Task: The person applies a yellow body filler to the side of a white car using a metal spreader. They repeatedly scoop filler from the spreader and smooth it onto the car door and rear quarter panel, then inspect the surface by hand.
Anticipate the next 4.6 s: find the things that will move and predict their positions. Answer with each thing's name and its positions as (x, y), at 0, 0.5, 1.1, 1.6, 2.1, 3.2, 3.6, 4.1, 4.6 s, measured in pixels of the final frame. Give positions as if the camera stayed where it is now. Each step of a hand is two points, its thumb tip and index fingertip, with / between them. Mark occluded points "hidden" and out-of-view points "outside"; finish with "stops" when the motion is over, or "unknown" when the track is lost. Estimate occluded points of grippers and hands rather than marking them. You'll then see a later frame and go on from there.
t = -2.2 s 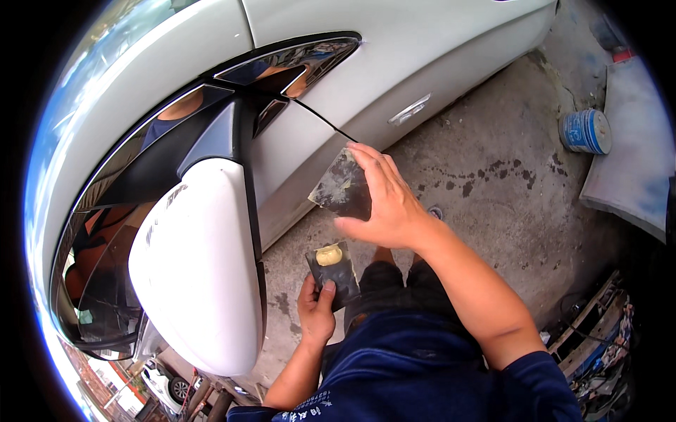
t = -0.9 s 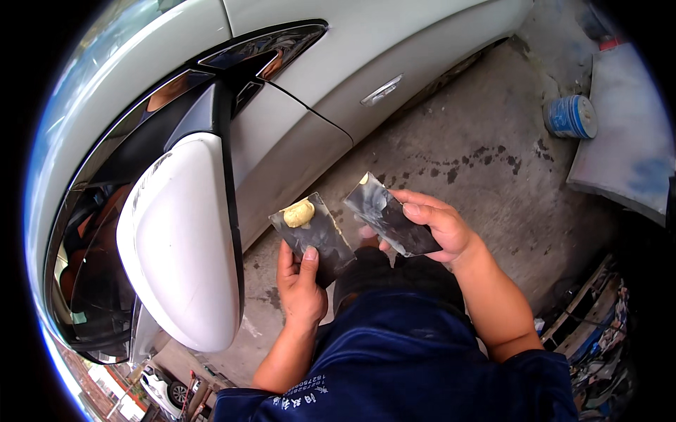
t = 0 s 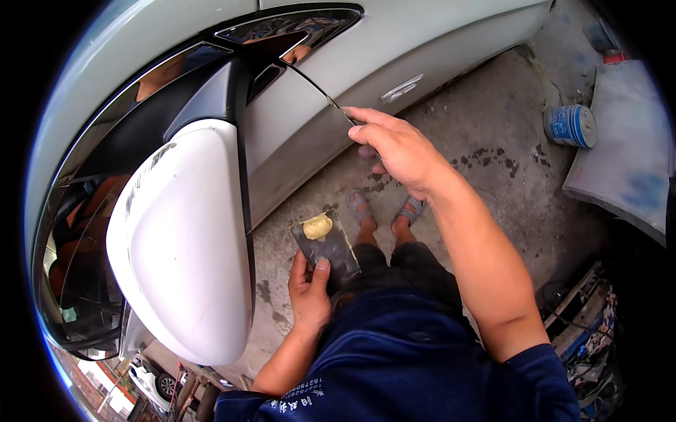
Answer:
dark rectangular metal spreader: (325, 249) (327, 244) (324, 225) (318, 246) (312, 252) (315, 250) (320, 247) (404, 221) (602, 232)
filler-stained metal spreader: (349, 119) (339, 119) (381, 238) (369, 133) (340, 125) (340, 135) (342, 170) (454, 227) (592, 291)
left hand: (324, 259)/(318, 238) (326, 256)/(316, 233) (322, 240)/(304, 211) (316, 260)/(302, 235) (310, 264)/(298, 241) (315, 262)/(302, 238) (317, 258)/(305, 234) (400, 230)/(388, 197) (605, 231)/(604, 213)
right hand: (354, 131)/(346, 112) (344, 139)/(348, 120) (389, 267)/(367, 228) (358, 164)/(363, 121) (324, 158)/(328, 115) (326, 161)/(334, 118) (343, 200)/(340, 158) (459, 259)/(452, 228) (599, 292)/(588, 272)

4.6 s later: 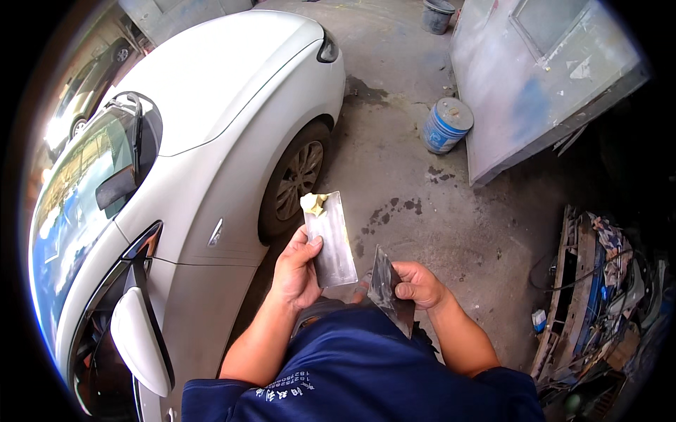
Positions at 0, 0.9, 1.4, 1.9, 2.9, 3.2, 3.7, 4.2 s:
dark rectangular metal spreader: (330, 239) (487, 160) (488, 198) (502, 183) (537, 193) (508, 172) (476, 111) (444, 99)
filler-stained metal spreader: (390, 290) (496, 188) (519, 203) (543, 289) (557, 216) (550, 173) (480, 104) (482, 129)
left hand: (321, 239)/(323, 224) (477, 160)/(489, 153) (489, 193)/(499, 196) (501, 177)/(507, 173) (540, 177)/(545, 198) (513, 151)/(523, 174) (458, 99)/(476, 126) (432, 89)/(447, 105)
right hand: (396, 286)/(370, 277) (499, 188)/(514, 174) (522, 204)/(533, 197) (552, 290)/(547, 288) (559, 214)/(559, 202) (544, 177)/(541, 161) (489, 108)/(481, 92) (480, 120)/(465, 113)

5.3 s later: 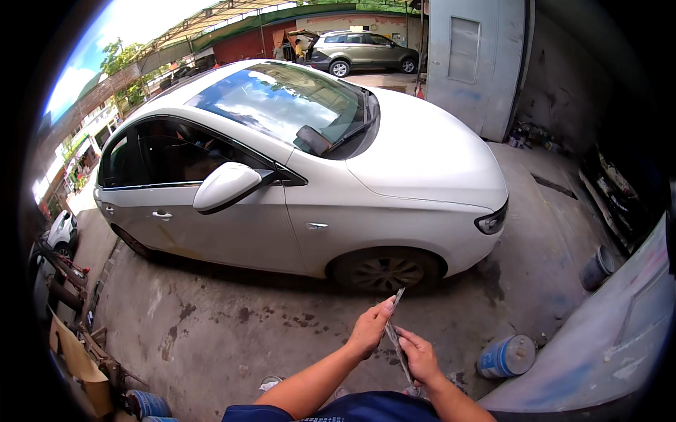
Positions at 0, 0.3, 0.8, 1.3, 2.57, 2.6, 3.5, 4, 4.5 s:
dark rectangular metal spreader: (395, 306) (360, 310) (409, 309) (398, 314) (397, 331) (397, 330) (437, 334) (440, 332) (425, 325)
filler-stained metal spreader: (401, 357) (419, 325) (427, 338) (413, 357) hidden hidden (465, 367) (483, 356) (450, 343)
left hand: (391, 305)/(394, 298) (356, 305)/(370, 292) (408, 324)/(401, 297) (398, 328)/(404, 311) (398, 331)/(393, 316) (397, 330)/(392, 315) (444, 336)/(442, 323) (434, 328)/(440, 321) (423, 331)/(431, 325)
right hand: (405, 336)/(399, 325) (426, 316)/(429, 297) (425, 335)/(415, 321) (423, 344)/(417, 329) (426, 356)/(419, 345) (429, 353)/(422, 341) (468, 356)/(472, 363) (483, 352)/(489, 345) (451, 346)/(462, 336)

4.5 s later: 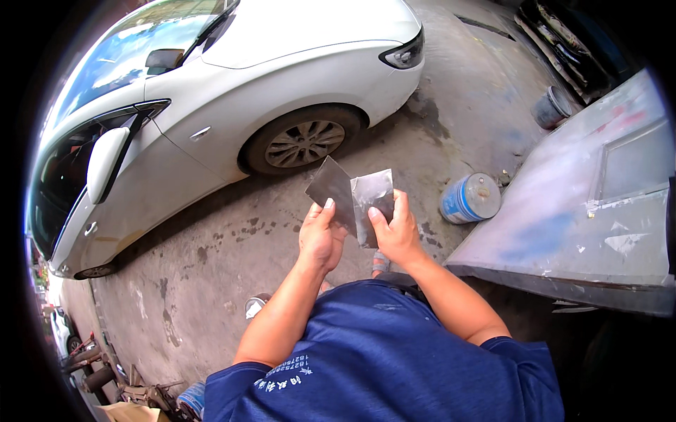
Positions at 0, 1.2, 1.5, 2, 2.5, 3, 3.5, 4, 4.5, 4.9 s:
dark rectangular metal spreader: (332, 193) (335, 209) (326, 203) (325, 207) (329, 210) (315, 207) (312, 205) (320, 201) (303, 199) (298, 214)
filler-stained metal spreader: (373, 207) (371, 180) (374, 186) (366, 204) (376, 200) (374, 200) (357, 199) (354, 212) (344, 214) (376, 232)
left hand: (330, 201)/(339, 190) (333, 204)/(329, 193) (322, 199)/(317, 188) (324, 202)/(317, 191) (326, 204)/(316, 189) (321, 202)/(311, 186) (316, 201)/(308, 186) (314, 202)/(307, 185) (299, 199)/(292, 184) (298, 208)/(299, 194)
right hand: (374, 212)/(387, 194) (369, 185)/(370, 169) (369, 195)/(364, 175) (354, 207)/(346, 186) (360, 207)/(352, 180) (360, 208)/(353, 180) (344, 222)/(340, 196) (341, 222)/(339, 203) (344, 231)/(334, 214) (373, 227)/(365, 217)

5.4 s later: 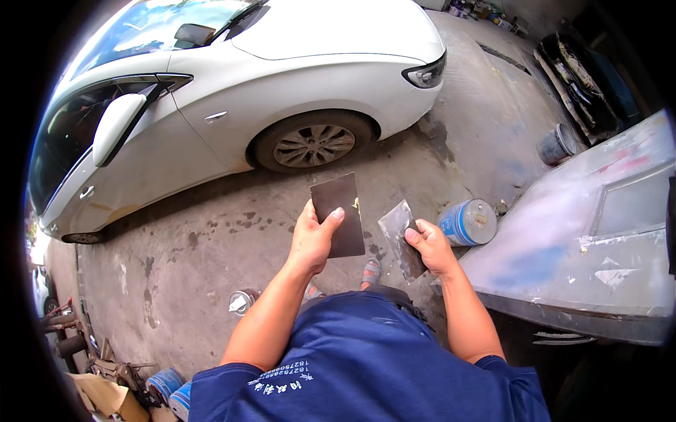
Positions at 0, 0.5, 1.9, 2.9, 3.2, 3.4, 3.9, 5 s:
dark rectangular metal spreader: (338, 216) (301, 239) (160, 251) (110, 276) (102, 286) (98, 291) (81, 299) (60, 258)
filler-stained metal spreader: (404, 239) (372, 238) (171, 223) (108, 258) (98, 265) (93, 273) (78, 285) (62, 267)
left hand: (346, 213)/(342, 197) (291, 229)/(298, 224) (147, 232)/(154, 234) (100, 266)/(106, 267) (94, 276)/(99, 278) (92, 285)/(96, 286) (78, 298)/(80, 302) (57, 259)/(58, 261)
right hand: (402, 233)/(403, 237) (367, 231)/(376, 232) (159, 207)/(163, 206) (107, 261)/(108, 260) (95, 266)/(99, 264) (90, 272)/(93, 271) (76, 286)/(79, 287) (59, 261)/(62, 261)

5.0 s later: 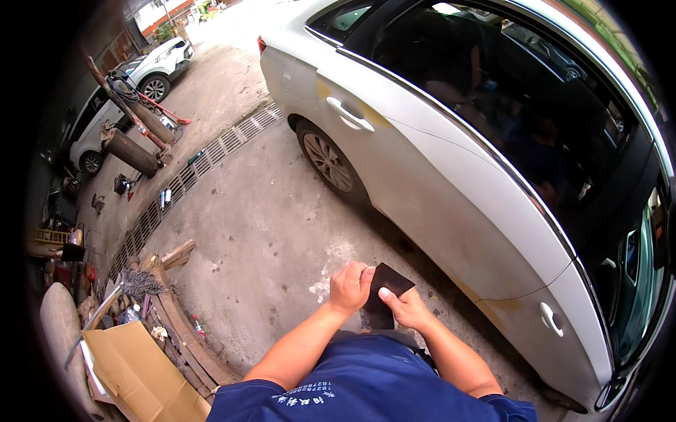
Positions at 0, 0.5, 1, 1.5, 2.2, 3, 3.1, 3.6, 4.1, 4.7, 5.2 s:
dark rectangular metal spreader: (389, 288) (438, 278) (393, 337) (368, 347) (369, 329) (316, 355) (306, 356) (267, 352) (266, 367) (365, 390) (377, 378)
filler-stained metal spreader: (379, 316) (410, 296) (360, 342) (352, 336) (341, 329) (292, 345) (282, 346) (251, 335) (252, 350) (362, 376) (381, 365)
white rear car door: (465, 185) (465, 185) (461, 179) (461, 190) (453, 181) (462, 166) (467, 167) (479, 164) stops
left hand: (370, 268)/(363, 272) (348, 183)/(347, 178) (341, 129)/(348, 117) (336, 145)/(338, 140) (339, 137)/(340, 132) (351, 120)/(355, 115) (351, 118)/(354, 113) (333, 147)/(342, 137) (335, 233)/(328, 224) (399, 369)/(396, 365) (387, 378)/(382, 375)
right hand: (381, 291)/(376, 285) (438, 279)/(435, 280) (395, 337)/(390, 338) (368, 351)/(361, 354) (374, 330)/(366, 333) (317, 353)/(304, 355) (308, 355)/(295, 357) (267, 351)/(262, 350) (264, 364)/(261, 361) (365, 389)/(356, 383) (378, 377)/(370, 366)

